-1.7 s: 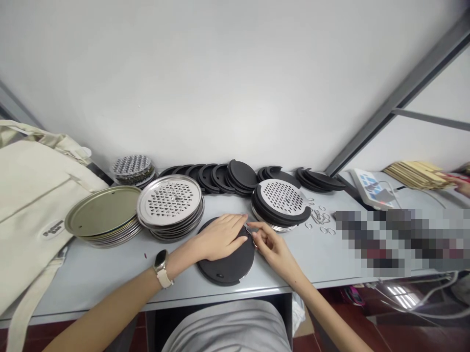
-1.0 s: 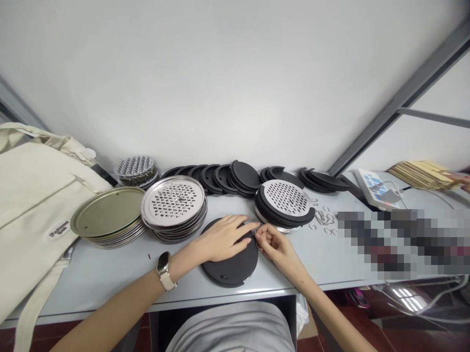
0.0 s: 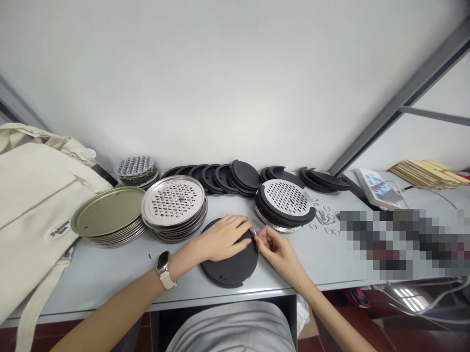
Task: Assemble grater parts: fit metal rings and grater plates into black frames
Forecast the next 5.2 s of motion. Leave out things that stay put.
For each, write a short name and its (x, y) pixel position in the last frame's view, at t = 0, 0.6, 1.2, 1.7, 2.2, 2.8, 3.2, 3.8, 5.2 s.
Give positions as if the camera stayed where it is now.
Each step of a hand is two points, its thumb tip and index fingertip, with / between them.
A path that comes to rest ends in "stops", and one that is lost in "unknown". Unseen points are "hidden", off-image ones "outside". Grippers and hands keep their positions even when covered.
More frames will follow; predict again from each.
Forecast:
left hand: (251, 241)/(255, 229) (250, 241)/(258, 230) (250, 241)/(260, 227) (250, 241)/(261, 227) (251, 242)/(259, 216) (250, 242)/(258, 215) (251, 241)/(254, 219) (247, 232)/(251, 236) (258, 240)/(257, 236)
right hand: (256, 237)/(261, 245) (255, 238)/(261, 247) (256, 239)/(263, 249) (256, 238)/(259, 243) (258, 237)/(252, 230) (256, 231)/(250, 229) (259, 238)/(253, 226) (262, 236)/(258, 229) (273, 229)/(266, 224)

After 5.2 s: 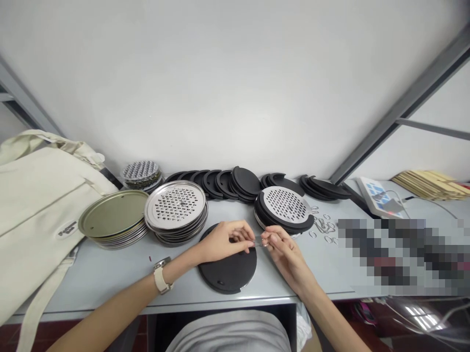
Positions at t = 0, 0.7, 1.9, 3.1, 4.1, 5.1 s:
left hand: (256, 246)/(256, 242) (254, 235)/(252, 232) (240, 227)/(246, 230) (228, 226)/(240, 227) (238, 215)/(237, 221) (238, 219)/(235, 221)
right hand: (271, 236)/(265, 231) (266, 242)/(263, 239) (258, 241)/(254, 240) (256, 242)/(250, 240) (258, 241)/(252, 243) (258, 243)/(253, 244)

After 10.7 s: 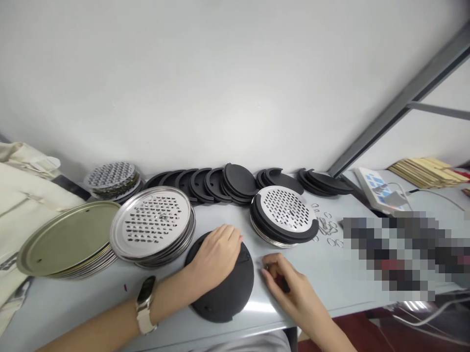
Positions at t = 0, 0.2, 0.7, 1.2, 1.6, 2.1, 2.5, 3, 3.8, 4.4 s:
small metal wire ring: (263, 267) (266, 256) (247, 251) (248, 253) (250, 252) (248, 249) (249, 249) (250, 250) (250, 247) (248, 245)
left hand: (238, 237)/(236, 248) (236, 244)/(233, 255) (237, 245)/(238, 252) (237, 249)/(239, 254) (234, 247)/(236, 256) (239, 245)/(241, 250) (239, 246)/(240, 251) (240, 248)/(241, 254) (241, 262)/(246, 247) (239, 333)/(230, 242)
right hand: (266, 271)/(264, 268) (270, 266)/(267, 257) (254, 252)/(251, 256) (255, 252)/(267, 264) (257, 250)/(273, 263) (257, 249)/(267, 265) (260, 248)/(266, 262) (256, 260)/(257, 262) (258, 253)/(255, 257) (255, 252)/(253, 258)

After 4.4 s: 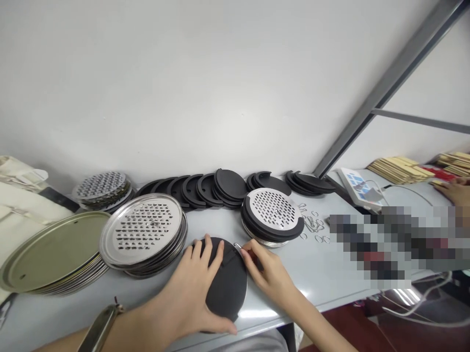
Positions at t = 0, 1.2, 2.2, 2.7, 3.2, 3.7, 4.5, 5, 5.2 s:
round black plastic frame: (212, 286) (229, 288) stops
small metal wire ring: (239, 247) (228, 245) stops
left hand: (232, 336)/(222, 245) (221, 245)/(228, 250) (224, 245)/(232, 248) (224, 243)/(228, 250) (223, 242)/(229, 252) (225, 241)/(234, 243) (225, 243)/(230, 248) stops
right hand: (246, 254)/(244, 260) (238, 248)/(228, 246) (233, 240)/(231, 251) (235, 242)/(227, 240) (236, 241)/(230, 243) (237, 239)/(232, 243) (233, 238)/(231, 250) (235, 240)/(229, 238) (235, 240)/(228, 238)

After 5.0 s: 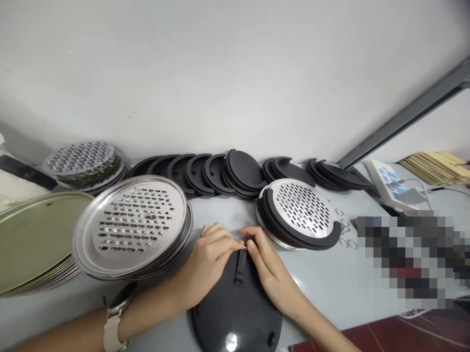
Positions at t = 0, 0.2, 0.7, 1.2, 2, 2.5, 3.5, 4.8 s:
right hand: (249, 242)/(241, 236) (250, 242)/(240, 236) (252, 245)/(237, 240) (253, 249)/(237, 243) (254, 247)/(239, 240) (254, 242)/(245, 241) (254, 245)/(251, 247) (251, 248)/(249, 248)

